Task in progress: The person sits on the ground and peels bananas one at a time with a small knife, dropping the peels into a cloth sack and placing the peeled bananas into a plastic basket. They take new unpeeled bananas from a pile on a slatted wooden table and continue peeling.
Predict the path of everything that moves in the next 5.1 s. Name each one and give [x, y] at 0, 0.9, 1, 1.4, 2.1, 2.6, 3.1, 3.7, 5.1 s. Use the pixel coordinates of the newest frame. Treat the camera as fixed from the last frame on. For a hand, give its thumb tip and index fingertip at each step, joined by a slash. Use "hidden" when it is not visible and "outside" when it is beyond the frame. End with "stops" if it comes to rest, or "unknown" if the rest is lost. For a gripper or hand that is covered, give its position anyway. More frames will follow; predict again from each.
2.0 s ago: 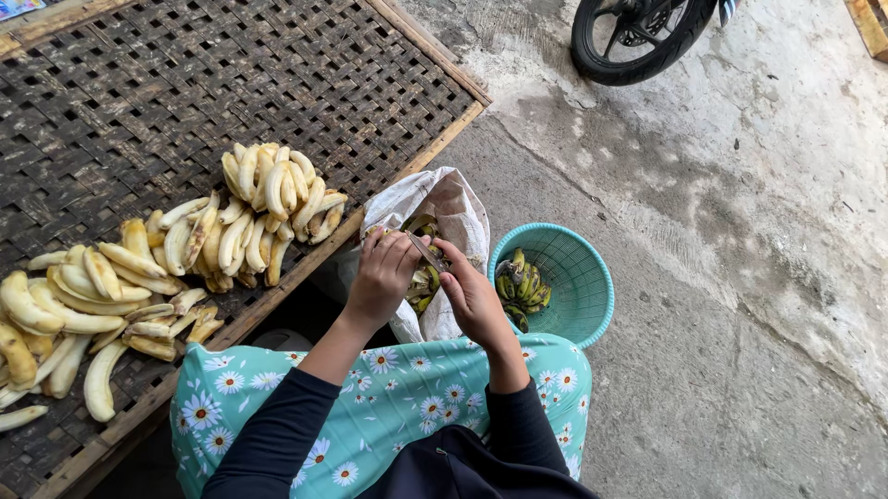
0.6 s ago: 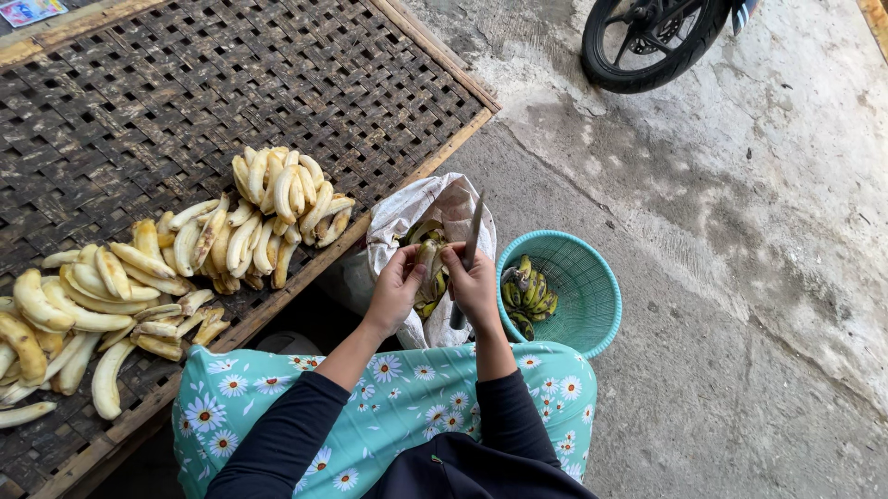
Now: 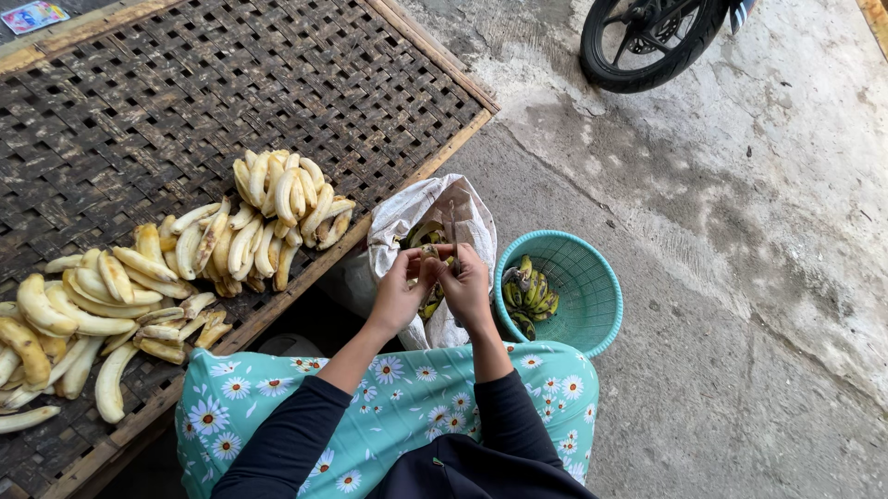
kitchen knife: [457, 258] [448, 264] [454, 264] [482, 263] [475, 268] [425, 274] [379, 299] [398, 308] [601, 375]
small banana: [430, 254] [404, 254] [404, 256] [425, 251] [353, 260] [357, 261] [355, 258] [382, 273] [262, 214]
left hand: [434, 270]/[425, 257] [395, 247]/[402, 238] [399, 250]/[407, 242] [423, 265]/[426, 243] [329, 222]/[345, 225] [322, 232]/[344, 230] [317, 224]/[343, 214] [349, 238]/[370, 241] [533, 273]/[529, 270]
right hand: [428, 259]/[432, 248] [420, 273]/[422, 260] [433, 268]/[433, 262] [463, 254]/[461, 239] [449, 277]/[457, 247] [416, 295]/[416, 252] [394, 314]/[385, 273] [397, 305]/[393, 264] [627, 375]/[620, 356]

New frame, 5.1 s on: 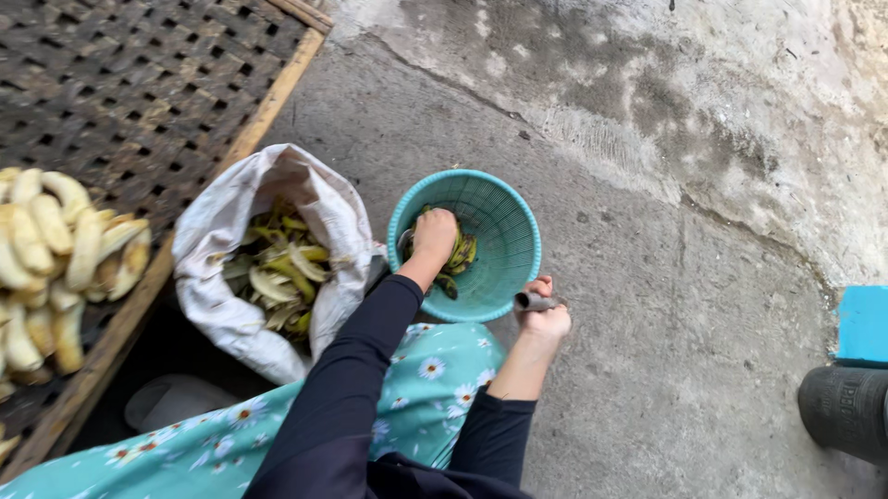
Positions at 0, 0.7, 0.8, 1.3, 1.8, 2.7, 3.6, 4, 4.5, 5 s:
kitchen knife: [538, 301] [515, 257] [499, 244] [400, 221] [288, 264] [347, 241] [361, 227] [314, 245] [343, 238] [335, 244]
small yellowish banana: hidden [429, 193] [432, 194] [275, 202] [225, 253] [218, 241] [282, 265] [290, 263] [292, 254] [277, 249]
left hand: [449, 213]/[445, 210] [439, 194]/[440, 187] [437, 195]/[441, 186] [313, 213]/[279, 191] [252, 268]/[253, 245] [209, 252]/[209, 221] [278, 269]/[281, 237] [305, 268]/[295, 242] [302, 255]/[291, 239] [267, 244]/[252, 224]
right hand: [564, 293]/[553, 279] [504, 234]/[514, 229] [474, 234]/[491, 217] [374, 225]/[392, 190] [300, 281]/[293, 228] [349, 215]/[343, 248] [340, 223]/[343, 202] [289, 254]/[286, 247] [313, 235]/[313, 239] [311, 263]/[310, 248]

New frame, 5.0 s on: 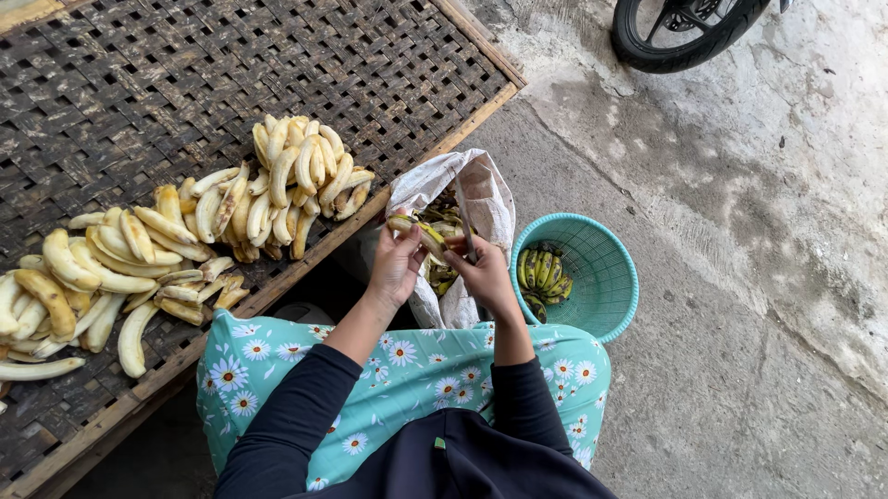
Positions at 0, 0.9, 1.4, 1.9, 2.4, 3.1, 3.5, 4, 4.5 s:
kitchen knife: [469, 243] [497, 238] [433, 269] [395, 281] [409, 283] [413, 272] [464, 231] [654, 318] [613, 325]
small yellowish banana: [420, 234] [434, 245] [391, 250] [370, 238] [379, 246] [403, 261] [390, 225] hidden hidden
left hand: [413, 228]/[404, 211] [429, 244]/[439, 224] [367, 215]/[389, 208] [347, 211]/[368, 198] [358, 213]/[372, 212] [388, 232]/[404, 225] [409, 231]/[403, 217] [359, 142]/[353, 115] [532, 263]/[530, 260]
right hand: [447, 251]/[447, 240] [477, 236]/[482, 222] [435, 267]/[427, 240] [405, 292]/[396, 255] [411, 284]/[403, 252] [415, 269]/[409, 235] [462, 246]/[481, 208] [661, 306]/[680, 300] [626, 315]/[630, 306]

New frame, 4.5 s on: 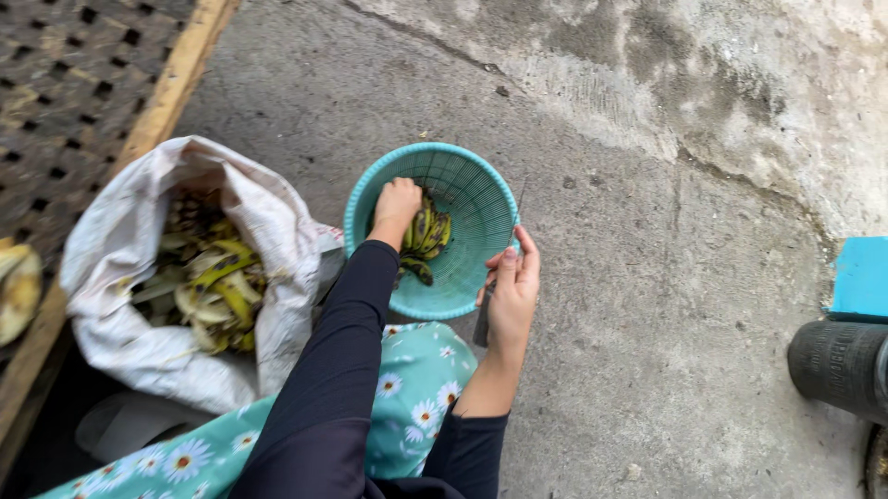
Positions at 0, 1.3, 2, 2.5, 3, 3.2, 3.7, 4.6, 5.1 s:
kitchen knife: [501, 263] [306, 256] [249, 277] [274, 246] [241, 292] [245, 278] [277, 251] [311, 254] [368, 231]
white sack of peels: [194, 273] [194, 273] [194, 273] [194, 273] [194, 273] [194, 273] [194, 273] [194, 273] [222, 259]
blackened banana: hidden [228, 242] [258, 271] [213, 249] [207, 243] [223, 252] [230, 253] [191, 237] hidden
left hand: [415, 191]/[413, 187] [207, 238]/[223, 232] [254, 270]/[267, 253] [219, 262]/[219, 229] [210, 265]/[220, 231] [221, 268]/[238, 238] [249, 260]/[238, 236] [208, 247]/[180, 211] [195, 261]/[153, 258]
right hand: [511, 250]/[517, 230] [298, 275]/[288, 221] [251, 288]/[252, 257] [263, 272]/[259, 214] [259, 306]/[231, 274] [268, 290]/[240, 262] [271, 275]/[269, 214] [312, 219]/[296, 246] [328, 222]/[350, 220]

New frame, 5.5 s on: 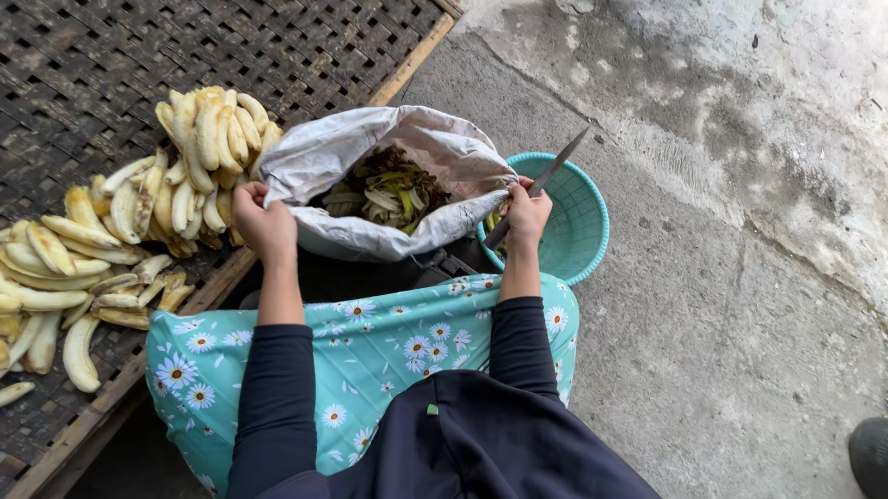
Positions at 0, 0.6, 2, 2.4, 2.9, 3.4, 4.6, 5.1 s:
kitchen knife: [538, 186] [658, 269] [468, 213] [391, 201] [405, 191] [414, 185] [431, 196] [470, 196]
small banana with dark marks: hidden [514, 250] [363, 176] [371, 200] [397, 206] [403, 204] [380, 189] [397, 212]
left hand: [272, 200]/[265, 192] [481, 197]/[497, 177] [377, 174]/[365, 153] [380, 198]/[372, 177] [395, 207]/[392, 184] [399, 207]/[397, 188] [374, 188]/[377, 172] [383, 200]/[404, 189]
right hand: [512, 175]/[513, 171] [648, 241]/[659, 240] [474, 189]/[471, 157] [396, 214]/[402, 171] [409, 203]/[415, 189] [417, 186]/[417, 195] [400, 211]/[402, 198] [462, 172]/[463, 173]

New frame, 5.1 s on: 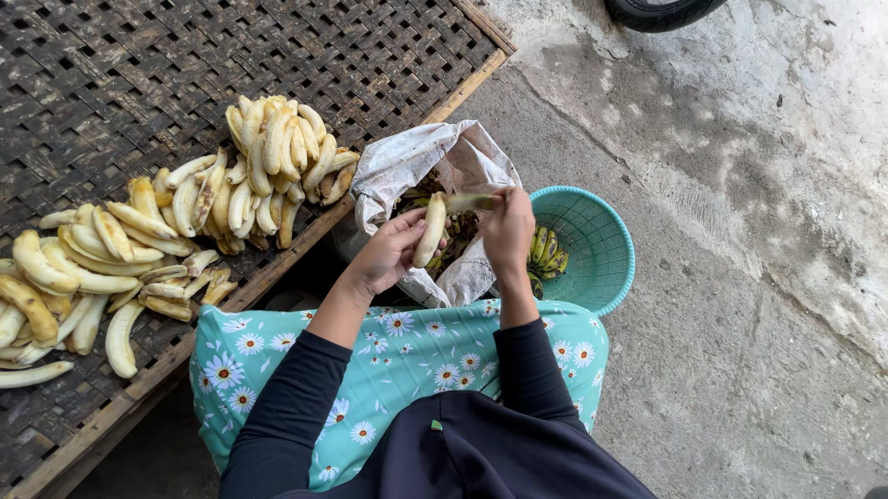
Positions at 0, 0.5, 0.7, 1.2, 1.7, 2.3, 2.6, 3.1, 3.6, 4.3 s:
kitchen knife: [502, 222] [490, 212] [478, 216] [520, 201] [399, 269] [403, 255] [413, 249] [459, 194] [551, 196] [553, 199]
small banana with dark marks: [431, 230] [446, 226] [438, 230] [409, 228] [376, 223] [395, 239] [407, 244] [364, 223] [291, 144] [282, 142]
left hand: [420, 217]/[440, 208] [430, 228]/[434, 225] [422, 218]/[430, 216] [406, 205]/[411, 192] [349, 194]/[370, 187] [368, 201]/[384, 204] [383, 208]/[399, 206] [381, 199]/[373, 175] [314, 175]/[309, 190] [426, 201]/[437, 191]
right hand: [497, 198]/[498, 199] [469, 212]/[458, 209] [453, 222]/[449, 226] [495, 194]/[506, 170] [405, 274]/[394, 236] [413, 262]/[402, 228] [419, 255]/[406, 221] [461, 220]/[481, 177] [547, 211]/[576, 182] [548, 216]/[567, 193]

